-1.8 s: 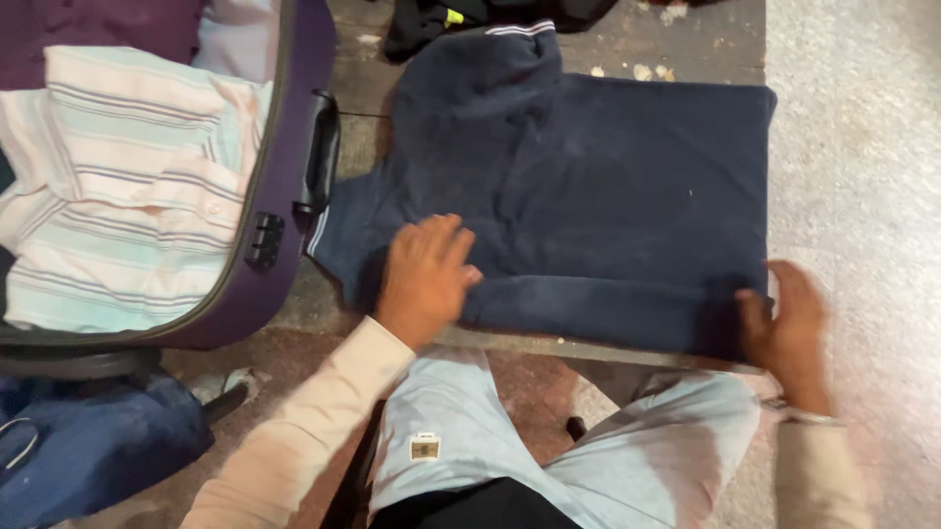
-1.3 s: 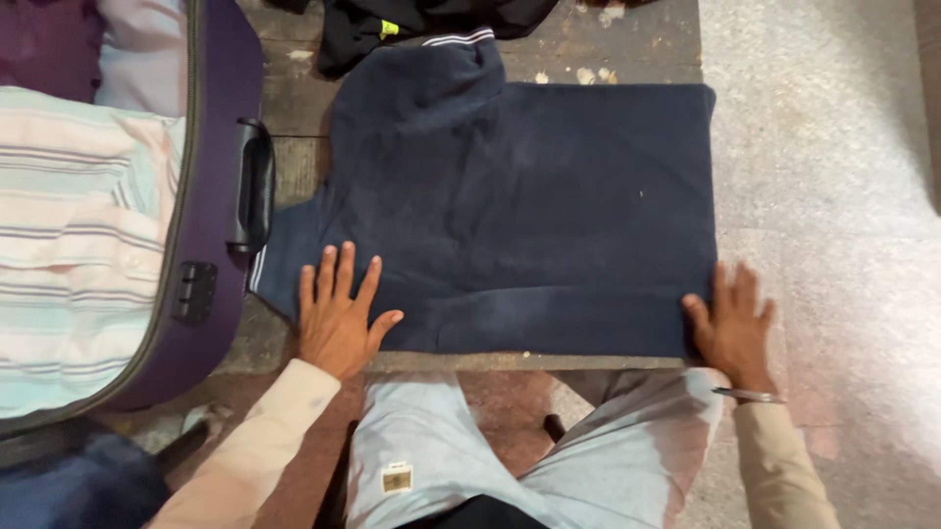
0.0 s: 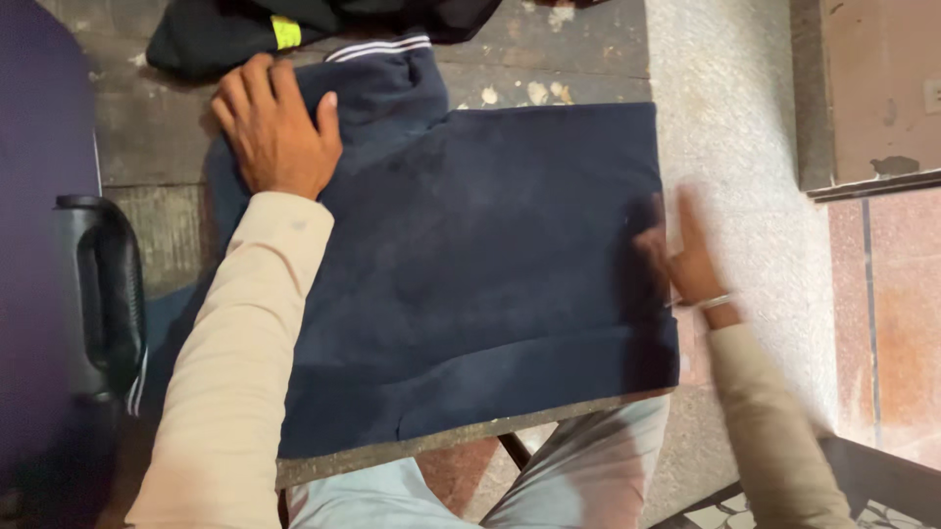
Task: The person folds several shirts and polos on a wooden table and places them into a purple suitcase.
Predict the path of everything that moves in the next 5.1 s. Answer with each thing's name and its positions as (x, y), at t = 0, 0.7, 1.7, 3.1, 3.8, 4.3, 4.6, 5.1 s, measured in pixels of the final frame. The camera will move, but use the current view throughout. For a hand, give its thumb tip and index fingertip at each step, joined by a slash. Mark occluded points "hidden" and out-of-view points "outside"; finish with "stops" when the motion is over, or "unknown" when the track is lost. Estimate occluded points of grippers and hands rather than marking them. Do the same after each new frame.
navy polo shirt with white trim: (448, 264) (453, 268) (416, 256) (444, 265) (457, 264) (466, 260) (476, 278) (463, 300)
left hand: (330, 103)/(288, 74) (324, 106)/(290, 83) (291, 41)/outside (254, 60)/(200, 48) (309, 110)/(304, 55) (286, 98)/(288, 70) (260, 182)/(269, 160) (281, 303)/(296, 281)
right hand: (642, 238)/(670, 197) (648, 223)/(649, 220) (408, 36)/(420, 7) (418, 110)/(437, 93) (643, 89)/(663, 49) (663, 137)/(664, 119) (685, 182)/(685, 183) (678, 227)/(675, 218)

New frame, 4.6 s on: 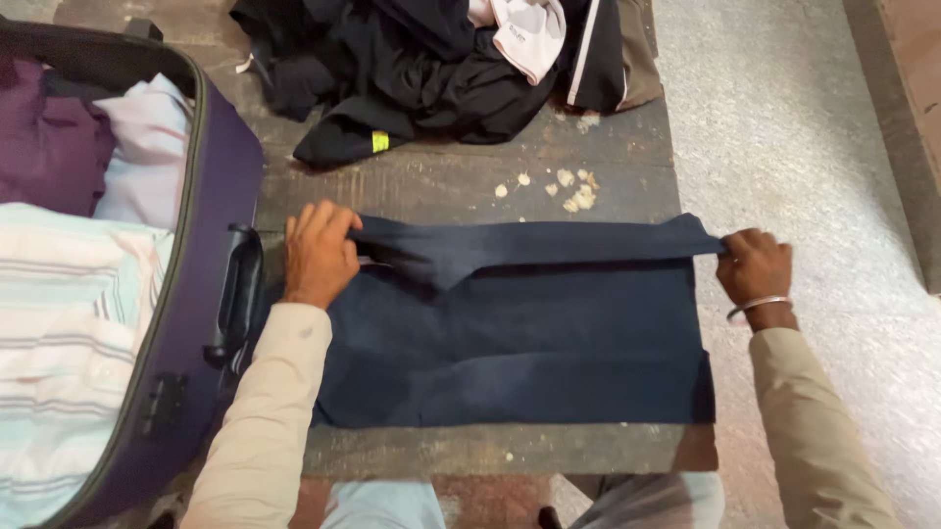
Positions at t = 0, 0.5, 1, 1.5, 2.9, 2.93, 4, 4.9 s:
navy polo shirt with white trim: (507, 323) (498, 341) (493, 332) (488, 327) (487, 314) (487, 314) (480, 323) (492, 336)
left hand: (347, 241)/(353, 225) (350, 330)/(361, 312) (440, 272)/(421, 227) (420, 249)/(409, 243) (466, 234)/(451, 232) (465, 233)/(450, 232) (569, 330)/(542, 274) (696, 337)/(698, 306)
right hand: (726, 246)/(725, 248) (728, 291)/(725, 284) (569, 287)/(578, 244) (680, 245)/(688, 214) (690, 228)/(701, 233) (689, 227)/(704, 231) (723, 323)/(702, 332) (722, 356)/(711, 341)

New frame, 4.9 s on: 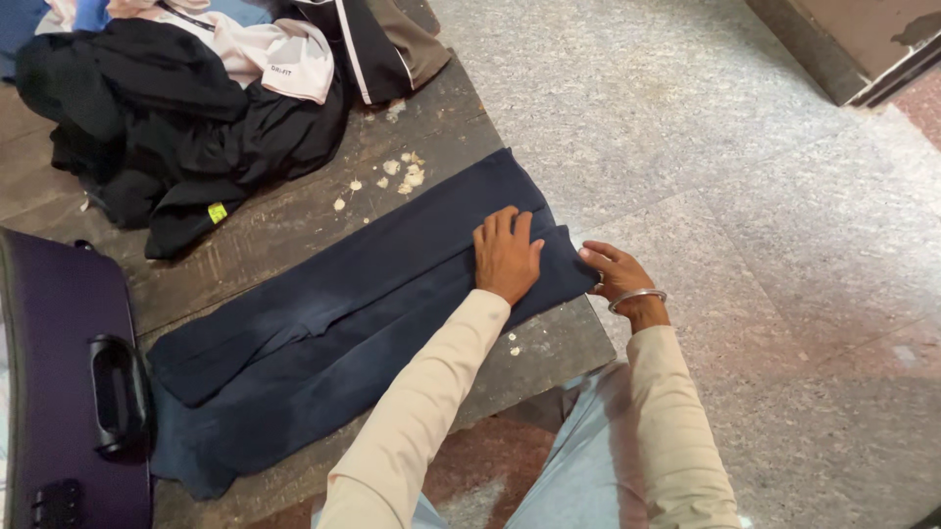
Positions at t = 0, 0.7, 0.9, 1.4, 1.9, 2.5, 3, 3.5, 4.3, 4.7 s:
navy polo shirt with white trim: (375, 323) (370, 319) (362, 320) (332, 344) (325, 341) (330, 330) (401, 302) (392, 313) (346, 331) (351, 333)
left hand: (540, 245)/(528, 218) (541, 237)/(518, 205) (525, 216)/(511, 191) (369, 287)/(396, 261) (430, 319)/(392, 288) (458, 294)/(409, 266) (545, 296)/(500, 256) (454, 270)/(459, 237) (349, 321)/(299, 293) (389, 305)/(353, 283)
right hand: (583, 251)/(580, 243) (538, 209)/(540, 204) (524, 200)/(530, 191) (409, 285)/(407, 266) (428, 272)/(429, 238) (445, 236)/(467, 205) (528, 228)/(543, 211) (494, 237)/(513, 209) (394, 314)/(391, 274) (437, 279)/(458, 246)

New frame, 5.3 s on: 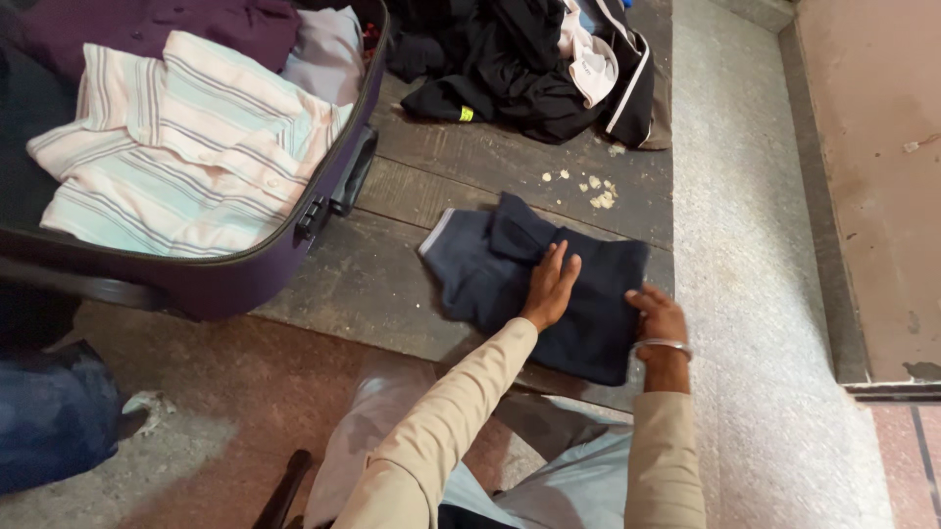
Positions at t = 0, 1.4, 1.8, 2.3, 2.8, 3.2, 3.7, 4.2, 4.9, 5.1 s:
navy polo shirt with white trim: (544, 287) (526, 276) (427, 280) (422, 280) outside (309, 45) (302, 64) (303, 58) (283, 53) (275, 53)
left hand: (577, 263)/(559, 242) (513, 258)/(502, 233) (470, 286)/(477, 270) (413, 257)/(427, 244) (183, 35)/(250, 47) (262, 59)/(242, 23) (348, 123)/(344, 89) (354, 129)/(342, 95) (362, 129)/(333, 88) (357, 131)/(329, 88)
right hand: (630, 294)/(636, 282) (526, 270)/(546, 239) (438, 356)/(396, 315) (475, 379)/(459, 327) (384, 12)/outside (384, 54)/(351, 32) (362, 88)/(360, 52) (358, 55)/(368, 34) (295, 82)/(325, 25) (293, 84)/(330, 32)

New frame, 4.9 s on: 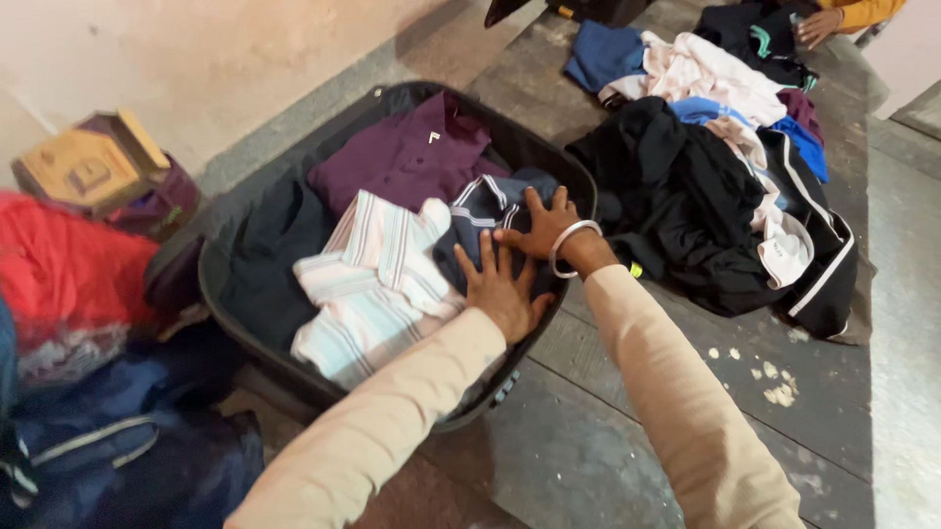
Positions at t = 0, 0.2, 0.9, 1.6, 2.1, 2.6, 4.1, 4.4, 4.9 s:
pale pink T-shirt: (779, 235) (779, 235) (779, 235) (850, 228) (892, 297) outside (839, 392) (657, 483) (625, 514)
left hand: (549, 298)/(530, 251) (544, 299)/(527, 250) (483, 383)/(496, 324) (499, 352)/(515, 304) (496, 379)/(510, 327) outside (742, 349)/(758, 320) outside outside
right hand: (498, 238)/(533, 188) (495, 239)/(537, 195) (525, 340)/(531, 296) (813, 233)/(857, 234) unknown

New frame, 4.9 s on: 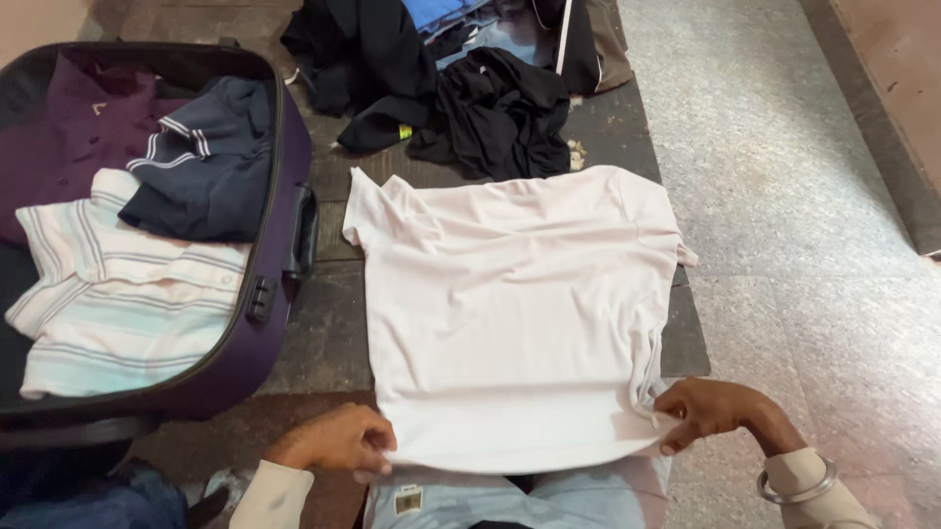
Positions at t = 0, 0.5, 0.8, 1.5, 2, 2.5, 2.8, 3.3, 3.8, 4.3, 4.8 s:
pale pink T-shirt: (515, 316) (519, 306) (519, 306) (519, 306) (514, 319) (515, 270) (517, 278) (514, 261) (500, 229) (511, 238) (516, 250)
crumpled black garment: (497, 115) (497, 115) (496, 45) (480, 9) outside hidden hidden hidden hidden hidden hidden
left hand: (381, 457)/(387, 438) (479, 187)/(477, 139) (491, 116)/(487, 69) (455, 39)/(439, 31) (427, 217)/(430, 201) (414, 163)/(406, 127) (408, 182)/(391, 158) (391, 128)/(381, 114) (376, 345)/(368, 354) (393, 395)/(390, 397) (387, 410)/(383, 410)
right hand: (669, 447)/(664, 429) (568, 178)/(591, 136) (517, 111)/(538, 52) (545, 109)/(548, 92) (624, 208)/(621, 206) (612, 176)/(619, 134) (619, 177)/(628, 158) (601, 138)/(614, 112) (664, 272)/(686, 248) (698, 360)/(707, 388) (688, 384)/(694, 374)

